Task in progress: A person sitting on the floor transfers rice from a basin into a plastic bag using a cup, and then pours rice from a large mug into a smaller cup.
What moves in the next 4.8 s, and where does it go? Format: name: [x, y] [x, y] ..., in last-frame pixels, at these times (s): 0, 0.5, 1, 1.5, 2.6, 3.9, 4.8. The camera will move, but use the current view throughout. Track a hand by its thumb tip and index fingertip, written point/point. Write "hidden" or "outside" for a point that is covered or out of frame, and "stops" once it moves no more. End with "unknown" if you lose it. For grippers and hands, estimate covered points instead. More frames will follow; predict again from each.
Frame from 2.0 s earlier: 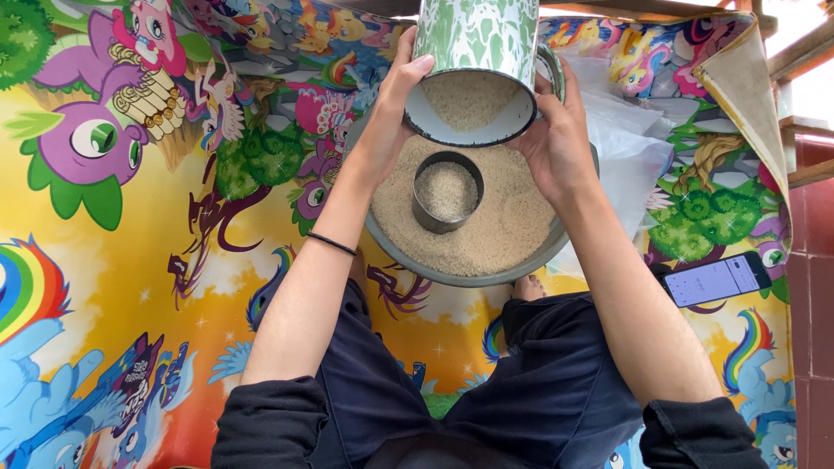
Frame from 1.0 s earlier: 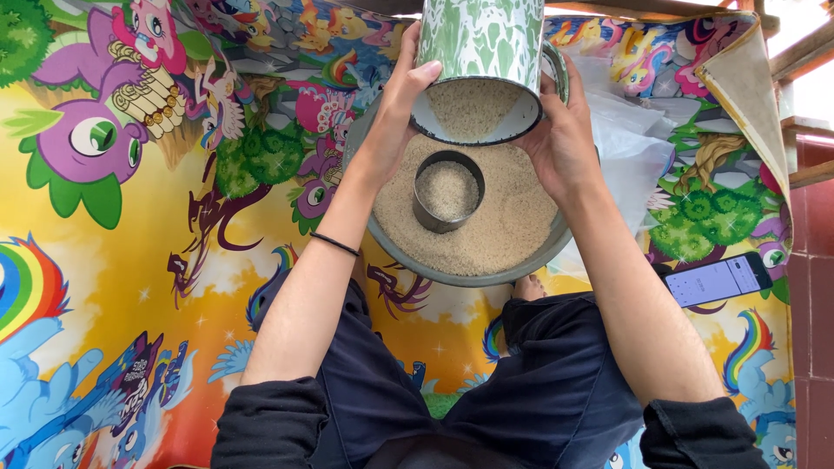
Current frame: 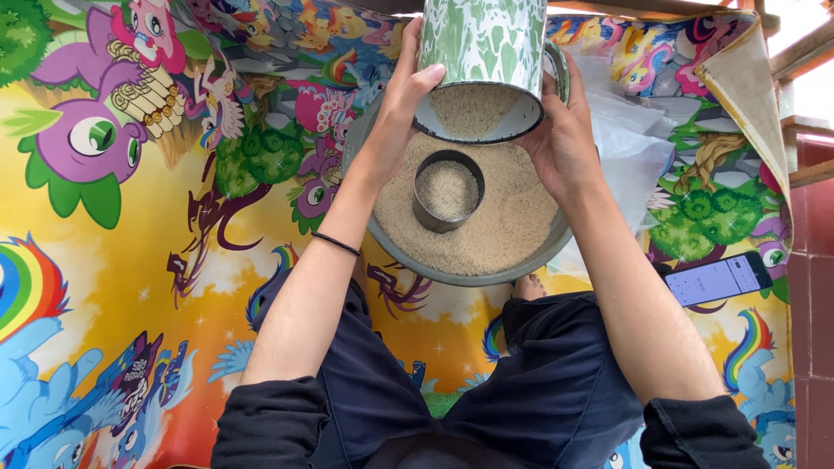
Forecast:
right hand: [538, 98]/[558, 43] [538, 94]/[557, 42] [538, 93]/[560, 44] [539, 92]/[558, 44] [541, 89]/[561, 43] [546, 77]/[558, 40] [547, 76]/[559, 40]

